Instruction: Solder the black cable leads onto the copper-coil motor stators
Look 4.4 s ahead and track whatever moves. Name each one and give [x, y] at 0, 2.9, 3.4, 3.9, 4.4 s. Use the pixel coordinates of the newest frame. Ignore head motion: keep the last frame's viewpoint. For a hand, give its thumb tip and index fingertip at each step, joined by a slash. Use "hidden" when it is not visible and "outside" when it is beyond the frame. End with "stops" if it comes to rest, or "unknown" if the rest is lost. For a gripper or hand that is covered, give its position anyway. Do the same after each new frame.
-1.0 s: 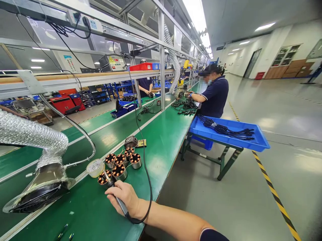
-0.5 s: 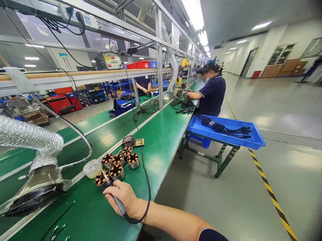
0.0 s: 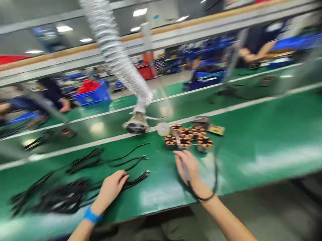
gray soldering iron: [183, 164] [163, 165] [161, 162] [159, 158] [160, 158]
copper-coil motor stator: [171, 142] [152, 158] [156, 158] [153, 158] [153, 156]
left hand: [125, 179]/[126, 182] [137, 165]/[133, 165] [141, 150]/[142, 149] [148, 148]/[147, 154] [144, 148]/[144, 153]
right hand: [178, 158]/[173, 153] [152, 165]/[151, 159] [152, 161]/[153, 152] [153, 164]/[151, 153] [152, 161]/[151, 151]

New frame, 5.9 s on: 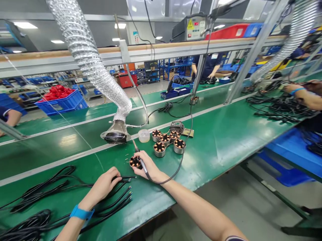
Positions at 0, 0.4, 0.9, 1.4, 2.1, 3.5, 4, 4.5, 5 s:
gray soldering iron: [142, 163] [138, 160] [132, 158] [132, 157] [129, 166] [130, 164] [140, 156] [138, 159] [141, 155]
copper-coil motor stator: [135, 163] [131, 162] [126, 164] [125, 164] [124, 165] hidden [123, 163] stops
black power cable: [54, 185] [47, 186] [43, 189] [47, 184] [56, 182] [49, 183] [47, 183] stops
left hand: [123, 176]/[121, 181] [113, 163]/[117, 160] [118, 162]/[122, 164] [117, 158]/[120, 162] [121, 169]/[122, 168] [119, 164]/[121, 168] [116, 157]/[117, 160] stops
right hand: [135, 168]/[134, 158] [130, 167]/[129, 157] [122, 160]/[123, 154] [121, 158]/[124, 152] [116, 169]/[116, 161] [123, 162]/[120, 160] [131, 152]/[127, 152] [128, 156]/[125, 161] [133, 151]/[129, 156]

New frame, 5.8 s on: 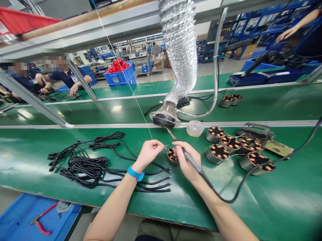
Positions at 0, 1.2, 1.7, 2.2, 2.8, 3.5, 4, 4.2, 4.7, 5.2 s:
gray soldering iron: [188, 157] [194, 158] [198, 163] [201, 162] [203, 162] [179, 155] [173, 158] [174, 159] [179, 156] [200, 164]
black power cable: [107, 142] [108, 142] [108, 142] [108, 142] [108, 142] [107, 142] [115, 144] [116, 144] [107, 143] [107, 141]
left hand: [165, 146]/[165, 149] [164, 148]/[164, 152] [164, 148]/[164, 152] [164, 148]/[164, 152] [164, 148]/[164, 152] [165, 148]/[164, 152] [167, 153]/[165, 155] [168, 151]/[165, 156] [165, 147]/[163, 152] [164, 149]/[161, 155]
right hand: [178, 147]/[173, 145] [183, 149]/[178, 145] [185, 154]/[178, 157] [187, 153]/[179, 155] [190, 153]/[181, 155] [170, 149]/[167, 141] [170, 154]/[162, 147] [170, 155]/[163, 148] [173, 151]/[170, 145] [188, 153]/[181, 153]

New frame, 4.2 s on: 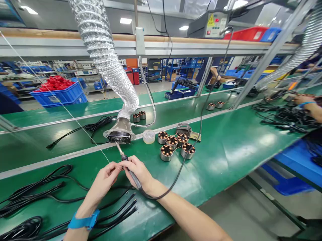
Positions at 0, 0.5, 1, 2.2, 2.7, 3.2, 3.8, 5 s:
gray soldering iron: [131, 171] [134, 166] [149, 166] [151, 170] [149, 174] [145, 181] [149, 175] [133, 169]
black power cable: [48, 186] [30, 190] [31, 188] [31, 189] [31, 188] [32, 188] [32, 188] [27, 191]
right hand: [126, 169]/[117, 164] [129, 163]/[124, 158] [139, 161]/[134, 163] [141, 165]/[136, 171] [137, 169]/[132, 176] [135, 174]/[129, 180] [139, 169]/[134, 174] [126, 170]/[124, 158]

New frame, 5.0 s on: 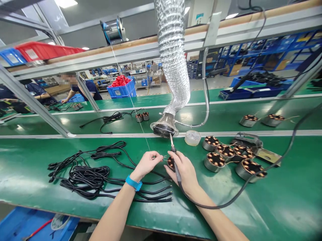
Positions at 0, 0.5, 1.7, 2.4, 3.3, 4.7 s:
gray soldering iron: [176, 166] [177, 166] [177, 164] [177, 164] [178, 165] [187, 163]
copper-coil motor stator: [172, 163] [172, 161] [172, 161] [172, 161] [173, 162] [170, 149]
left hand: [165, 156]/[162, 162] [167, 161]/[164, 163] [165, 154]/[163, 161] [166, 155]/[163, 159] [164, 152]/[165, 159] [158, 134]/[158, 137]
right hand: [168, 164]/[168, 153] [171, 164]/[169, 152] [171, 164]/[170, 152] [170, 163]/[170, 152] [170, 163]/[170, 152] [182, 157]/[182, 150]

